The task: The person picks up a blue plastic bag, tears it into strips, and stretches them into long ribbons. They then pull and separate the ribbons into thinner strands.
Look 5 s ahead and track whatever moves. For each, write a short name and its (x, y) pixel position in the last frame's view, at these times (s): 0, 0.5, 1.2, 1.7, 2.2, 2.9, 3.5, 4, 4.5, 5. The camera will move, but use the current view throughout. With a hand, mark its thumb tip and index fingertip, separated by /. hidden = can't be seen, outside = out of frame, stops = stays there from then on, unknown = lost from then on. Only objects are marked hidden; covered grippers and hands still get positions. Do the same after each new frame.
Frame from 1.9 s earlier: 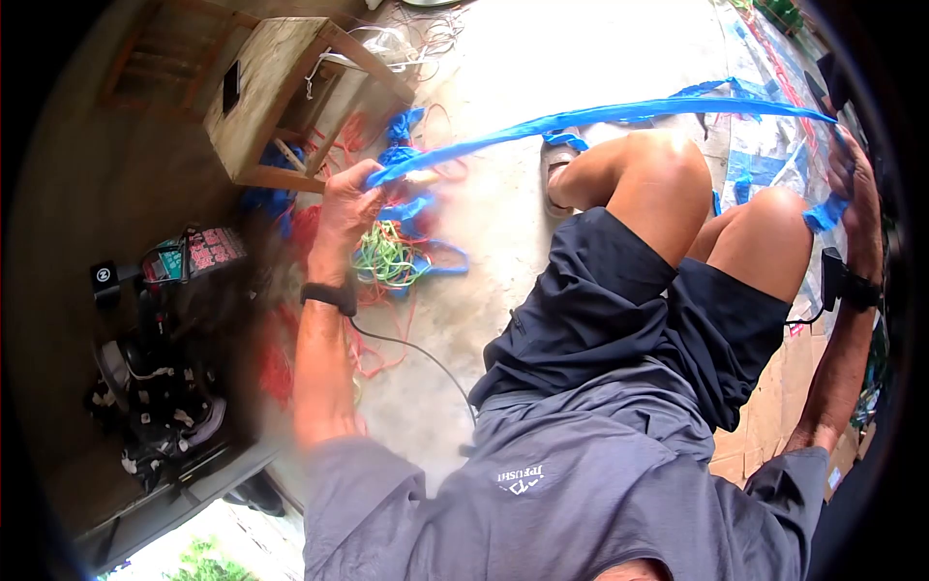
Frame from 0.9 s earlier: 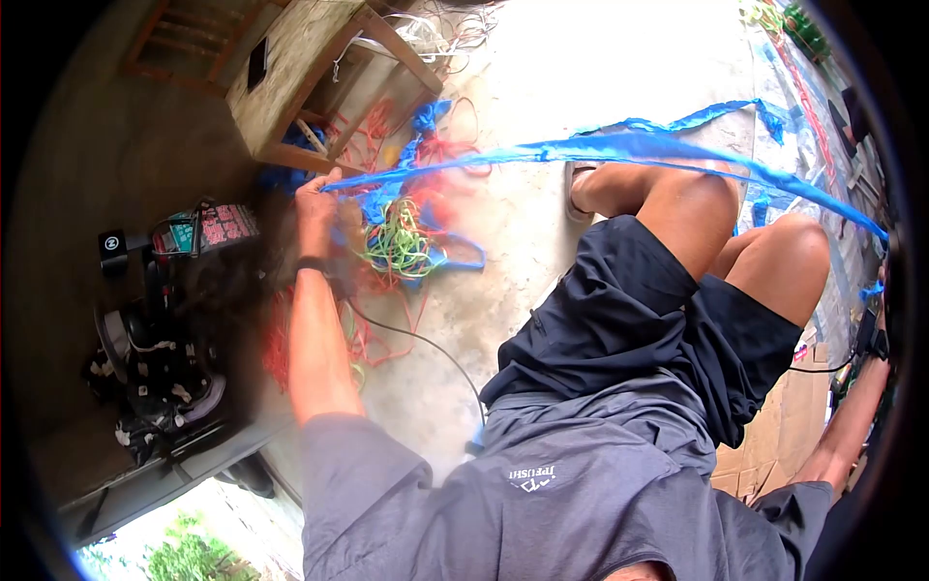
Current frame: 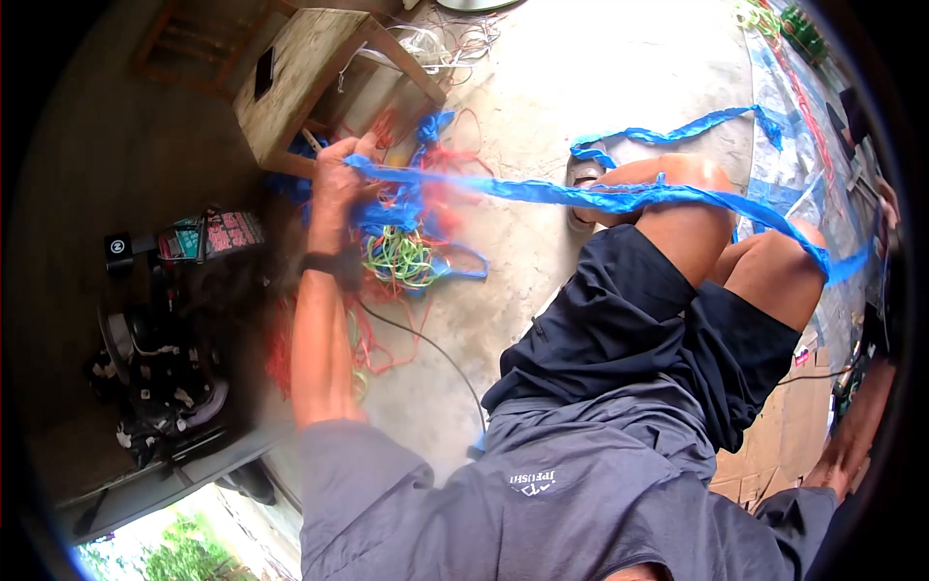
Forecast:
long blue plastic strip: (610, 198) (536, 152) (684, 136) (732, 112) (772, 179) (792, 198) (855, 162) (803, 226) (826, 299) (854, 323)
left hand: (374, 133)/(372, 159) (540, 80)/(504, 104) (482, 149)/(474, 143) (434, 188)/(425, 191) (372, 269)/(365, 276) (534, 277)/(532, 238) (468, 204)/(477, 220) (534, 31)/(543, 40) outside/(730, 9) (859, 181)/(861, 206)
right hand: (879, 202)/(865, 187) (591, 193)/(584, 118) (723, 128)/(699, 93) (807, 150)/(792, 114) unknown

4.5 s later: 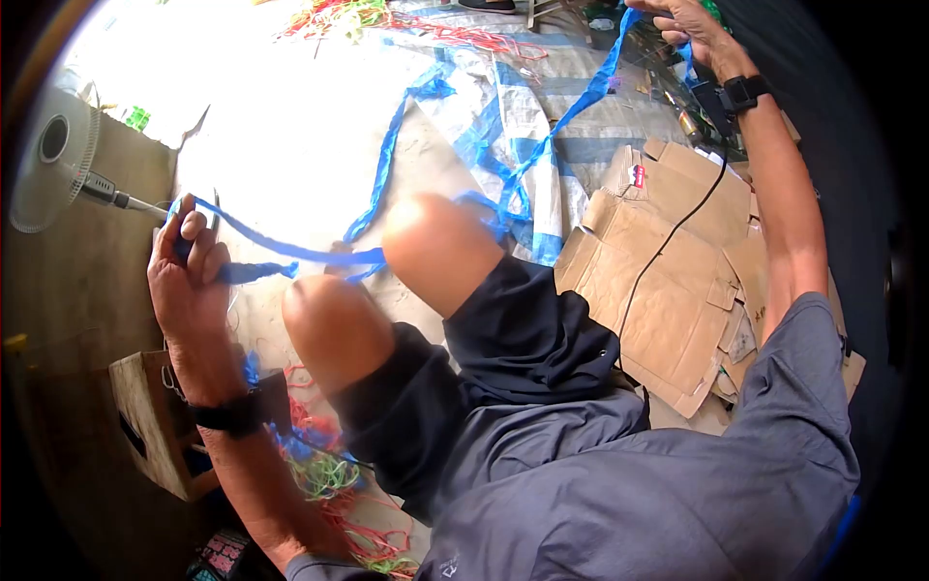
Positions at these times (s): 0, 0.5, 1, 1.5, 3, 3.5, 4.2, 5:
long blue plastic strip: (501, 203) (526, 189) (448, 156) (493, 182) (400, 174) (319, 172) (289, 216) (300, 245)
small brown scrap: hidden hidden hidden hidden hidden (364, 290) (334, 312) hidden
left hand: (175, 215)/(191, 193) (352, 122)/(392, 121) (426, 140)/(445, 149) (422, 147)/(431, 161) (342, 138)/(357, 155) (238, 164)/(254, 158) (237, 195)/(236, 188) (231, 209)/(239, 197)
right hand: outside (568, 25)/(536, 13) (476, 162)/(458, 133) (566, 192)/(549, 183) (432, 189)/(421, 146) (363, 193)/(362, 203) (323, 194)/(331, 214) (346, 283)/(368, 303)

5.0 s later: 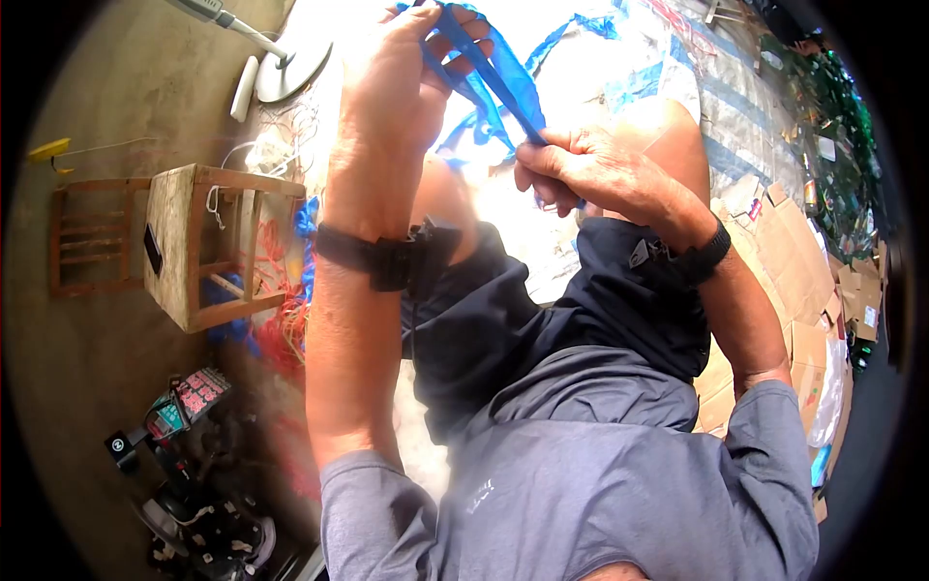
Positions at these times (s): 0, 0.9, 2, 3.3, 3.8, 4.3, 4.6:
long blue plastic strip: (493, 80) (508, 80) (479, 85) (601, 27) (658, 12) (695, 80) (681, 87)
small brown scrap: hidden (495, 194) hidden (543, 145) (438, 145) (367, 152) (377, 202)
left hand: (425, 7)/(438, 1) (491, 25)/(501, 20) (444, 21)/(457, 10) (503, 47)/(492, 76) (386, 39)/(382, 72) (338, 118)/(331, 129) (359, 186)/(351, 193)
right hand: (525, 145)/(532, 179) (617, 67)/(608, 41) (685, 33)/(681, 9) (666, 4)/(675, 37) (756, 22)/(740, 15) (763, 31)/(754, 30) (774, 37)/(767, 35)

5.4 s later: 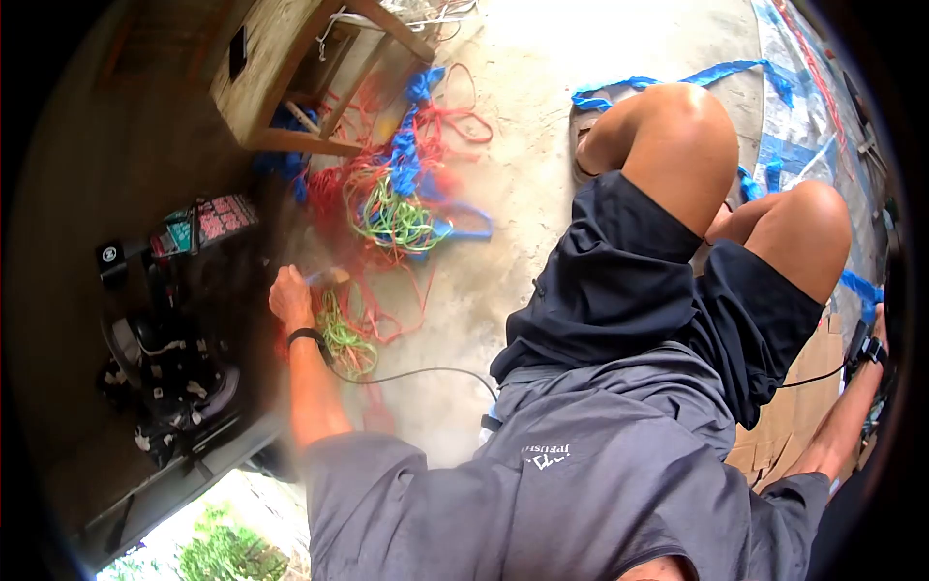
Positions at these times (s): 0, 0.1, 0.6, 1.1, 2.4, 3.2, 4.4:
long blue plastic strip: (862, 290) (858, 293) (864, 265) (861, 197) hidden (866, 172) (815, 181)
left hand: (294, 262)/(291, 271) (287, 282)/(286, 288) (290, 315)/(287, 308) (347, 156)/(344, 142) unknown

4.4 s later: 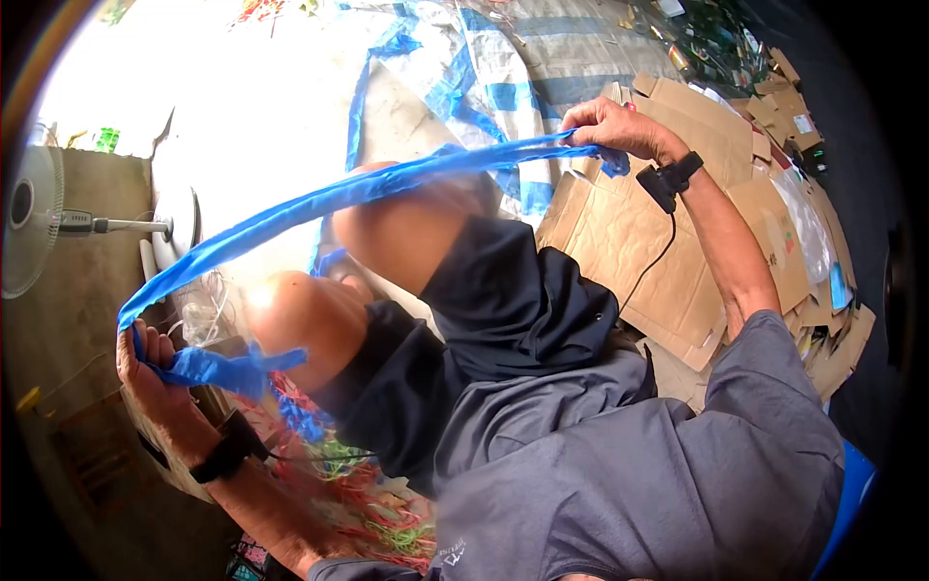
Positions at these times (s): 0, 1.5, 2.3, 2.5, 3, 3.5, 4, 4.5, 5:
long blue plastic strip: (356, 189) (386, 156) (349, 170) (366, 167) (508, 120) (422, 119) (459, 141) (484, 139) (531, 116)
twisted blue plastic ribbon: (356, 131) (356, 131) (356, 131) (356, 131) (356, 131) (356, 131) (335, 232) (333, 222) (278, 194)
left hand: (121, 317)/(132, 337) (124, 342)/(133, 334) (157, 291)/(159, 286) (184, 279)/(187, 273) (245, 249)/(254, 241) (295, 273)/(301, 278) (314, 273)/(315, 287) (298, 269)/(300, 268) (204, 241)/(211, 225)
right hand: (570, 134)/(569, 139) (623, 87)/(619, 89) (632, 62)/(636, 72) (640, 56)/(646, 71) (762, 36)/(756, 39) (415, 169)/(459, 143) (487, 198)/(511, 196) (548, 161)/(559, 173) (610, 74)/(599, 89)

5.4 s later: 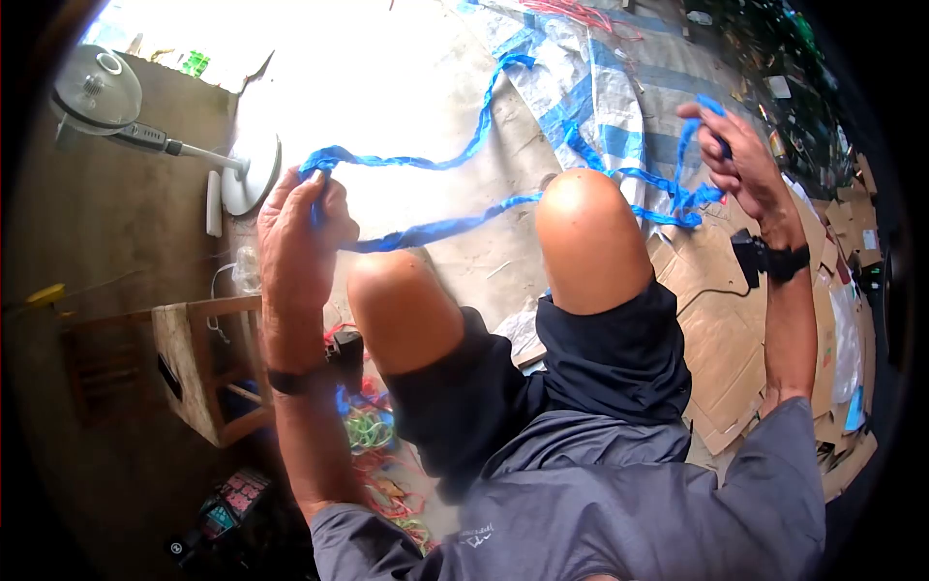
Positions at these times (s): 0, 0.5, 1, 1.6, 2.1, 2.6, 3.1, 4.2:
long blue plastic strip: (675, 189) (670, 145) (561, 151) (517, 178) (551, 158) (520, 163) (503, 186) (457, 147)
twisted blue plastic ribbon: (377, 161) (486, 145) (513, 215) (506, 207) (510, 214) (503, 218) (498, 221) (475, 213)
left hand: (315, 174)/(328, 167) (474, 127)/(480, 146) (503, 134)/(515, 139) (475, 137)/(486, 138) (480, 149)/(489, 128) (478, 151)/(466, 123) (461, 158)/(472, 159) (443, 148)/(459, 152)
right hand: (708, 108)/(685, 115) (651, 57)/(620, 32) (447, 105)/(453, 113) (439, 124)/(471, 120) (445, 119)/(467, 127) (459, 143)/(480, 153) (453, 154)/(473, 142) (465, 164)/(472, 180)

